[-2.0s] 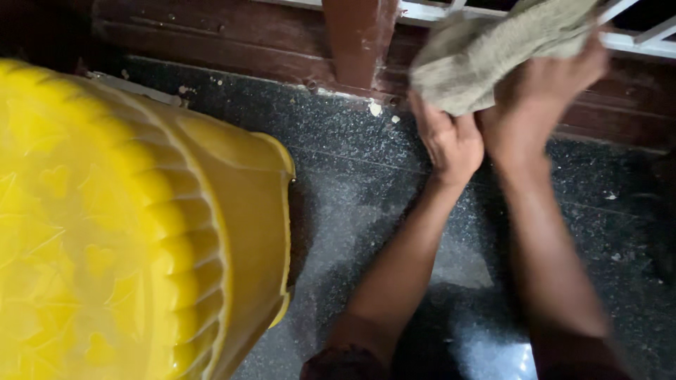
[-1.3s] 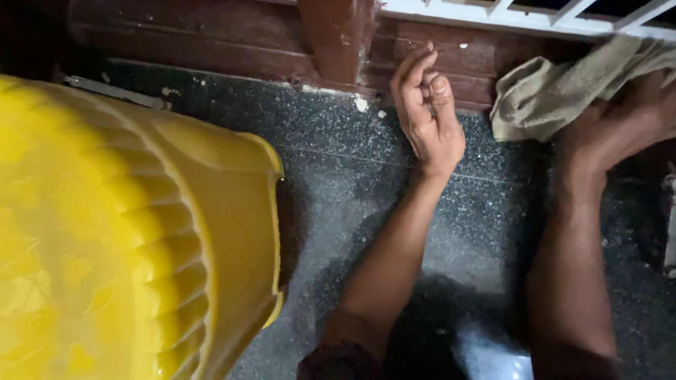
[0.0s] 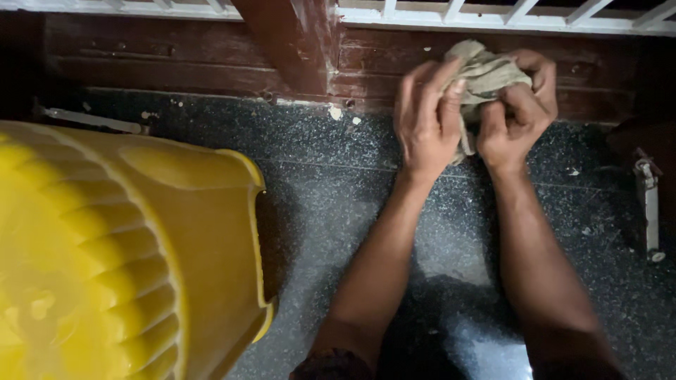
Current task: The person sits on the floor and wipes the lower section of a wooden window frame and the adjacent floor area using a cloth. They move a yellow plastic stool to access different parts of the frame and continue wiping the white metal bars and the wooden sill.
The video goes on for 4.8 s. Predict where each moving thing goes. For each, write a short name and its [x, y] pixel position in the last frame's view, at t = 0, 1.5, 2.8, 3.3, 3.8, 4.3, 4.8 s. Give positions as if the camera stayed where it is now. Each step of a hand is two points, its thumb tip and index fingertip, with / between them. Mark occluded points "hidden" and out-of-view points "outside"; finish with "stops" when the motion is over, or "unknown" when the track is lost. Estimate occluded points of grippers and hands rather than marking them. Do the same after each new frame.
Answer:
beige cloth: [482, 80] [411, 69] [446, 60] [394, 74] [422, 115] [403, 120] [397, 116]
left hand: [460, 82]/[453, 59] [435, 65]/[412, 53] [481, 81]/[453, 47] [424, 73]/[368, 52] [401, 160]/[407, 125] [341, 108]/[334, 98] [374, 111]/[362, 98]
right hand: [491, 98]/[487, 90] [494, 63]/[494, 57] [548, 58]/[548, 32] [545, 55]/[551, 26] [538, 52]/[547, 25] [473, 80]/[477, 56] [420, 94]/[431, 74]

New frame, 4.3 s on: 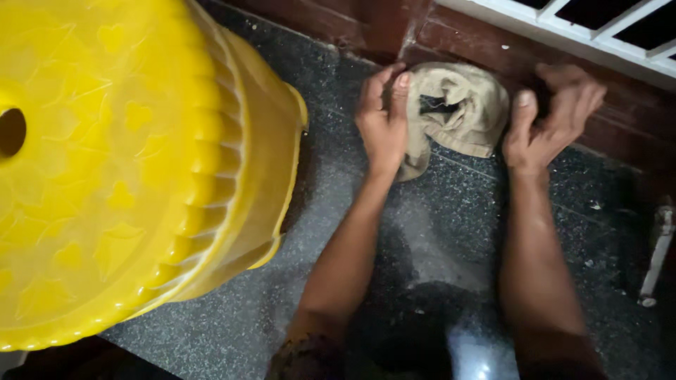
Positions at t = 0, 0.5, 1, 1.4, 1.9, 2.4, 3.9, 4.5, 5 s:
beige cloth: [454, 109] [449, 105] [443, 123] [423, 123] [474, 105] [409, 53] [393, 60] [390, 88] [409, 58]
left hand: [402, 81]/[398, 71] [430, 94]/[423, 79] [423, 92]/[424, 81] [389, 74]/[392, 66] [390, 72]/[380, 57] [357, 68]/[346, 55] [354, 72]/[356, 58] [350, 76]/[360, 62] [348, 75]/[360, 61]
right hand: [530, 92]/[540, 74] [478, 90]/[494, 76] [485, 92]/[479, 99] [449, 115]/[454, 83] [502, 115]/[500, 75] [421, 52]/outside [385, 71]/[384, 61] [383, 87]/[379, 76] [407, 57]/[415, 6]

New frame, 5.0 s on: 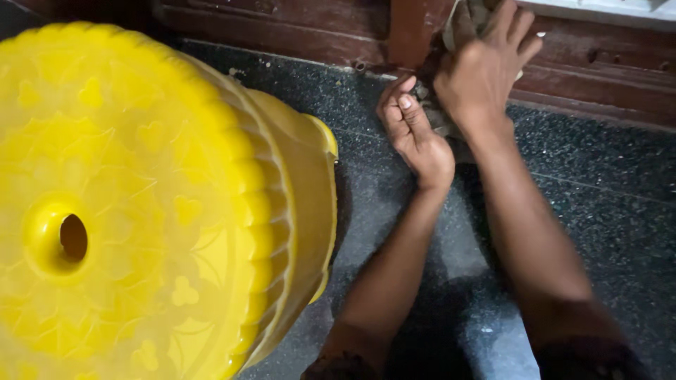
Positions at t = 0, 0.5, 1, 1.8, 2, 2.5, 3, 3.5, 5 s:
beige cloth: [459, 63] [451, 66] [442, 69] [443, 69] [452, 70] [447, 66] [451, 53] [443, 61] [464, 73]
left hand: [406, 98]/[413, 79] [404, 100]/[411, 79] [408, 98]/[414, 79] [409, 100]/[406, 74] [403, 105]/[387, 67] [396, 112]/[375, 73] [400, 112]/[383, 69] [400, 108]/[387, 67] [407, 103]/[401, 64]
right hand: [457, 62]/[463, 6] [447, 90]/[448, 53] [440, 97]/[441, 61] [441, 96]/[436, 75] [449, 82]/[444, 56] [449, 82]/[442, 69] [460, 75]/[450, 43] [444, 81]/[440, 64] [465, 91]/[458, 61]

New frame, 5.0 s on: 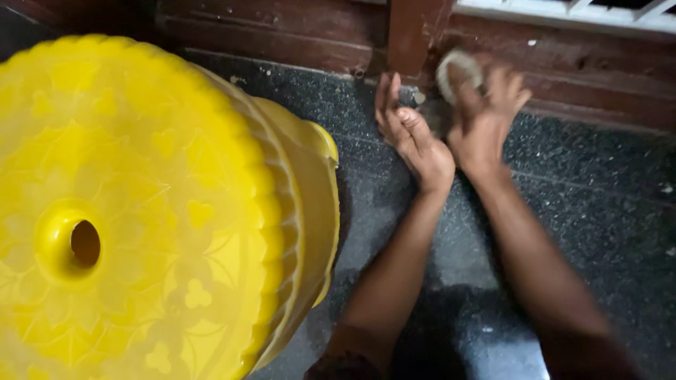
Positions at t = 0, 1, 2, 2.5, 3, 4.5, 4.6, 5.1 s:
beige cloth: [456, 82] [437, 79] [437, 108] [449, 86] [450, 67] [460, 116] [496, 132] [539, 137]
left hand: [402, 111]/[396, 75] [401, 113]/[397, 78] [410, 115]/[402, 76] [411, 115]/[401, 79] [413, 115]/[408, 77] stops
right hand: [458, 100]/[450, 71] [432, 98]/[432, 74] [438, 98]/[428, 87] [452, 86]/[447, 63] [449, 92]/[449, 59] [468, 119]/[482, 97] [539, 125]/[556, 92] [528, 80]/[532, 45]

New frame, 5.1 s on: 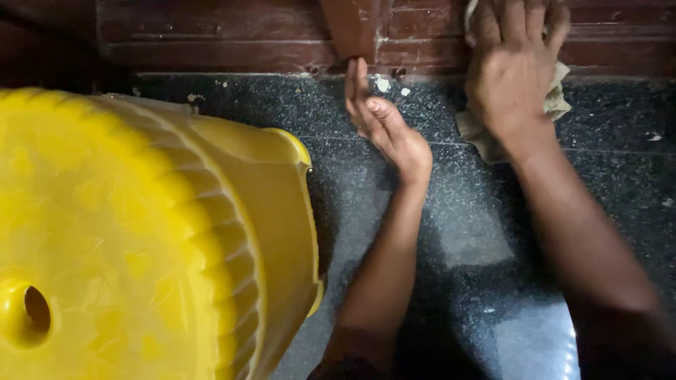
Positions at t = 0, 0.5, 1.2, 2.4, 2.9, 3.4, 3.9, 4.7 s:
beige cloth: [512, 100] [580, 119] [594, 118] [580, 121] [510, 139] [585, 130] [530, 130] [549, 153]
left hand: [371, 106]/[363, 60] [378, 103]/[371, 61] [378, 98]/[373, 57] [378, 100]/[374, 61] [414, 96]/[445, 75] [411, 86]/[451, 73] [376, 101]/[389, 74] [368, 100]/[376, 68]
right hand: [492, 41]/[490, 3] [622, 47]/[642, 4] [592, 75]/[607, 61] [575, 90]/[612, 57] [466, 137]/[458, 121] [568, 98]/[565, 79] [480, 116]/[468, 99] [619, 99]/[608, 81]

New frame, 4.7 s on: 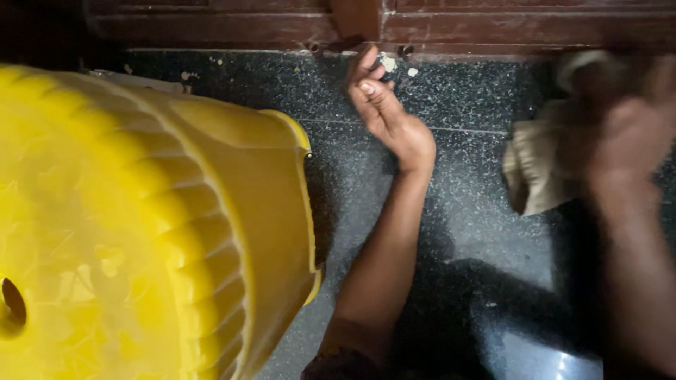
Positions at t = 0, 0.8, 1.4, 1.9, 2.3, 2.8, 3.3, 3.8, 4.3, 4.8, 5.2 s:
beige cloth: [555, 142] [514, 87] [588, 110] [574, 107] [574, 126] [566, 122] [560, 124] [574, 147] outside outside outside
left hand: [364, 86]/[374, 52] [378, 82]/[385, 52] [386, 73]/[395, 51] [387, 70]/[397, 46] [392, 68]/[404, 44] [425, 59]/[412, 47] [456, 132]/[417, 99] [507, 306]/[477, 257] [513, 300]/[479, 252] [510, 299]/[479, 250] [506, 293]/[476, 246]
right hand: [631, 85]/[621, 66] [432, 30]/[427, 4] [629, 91]/[646, 62] [605, 96]/[633, 54] [620, 116]/[658, 75] [601, 110]/[640, 72] [604, 101]/[638, 75] [611, 128]/[658, 92] outside outside outside

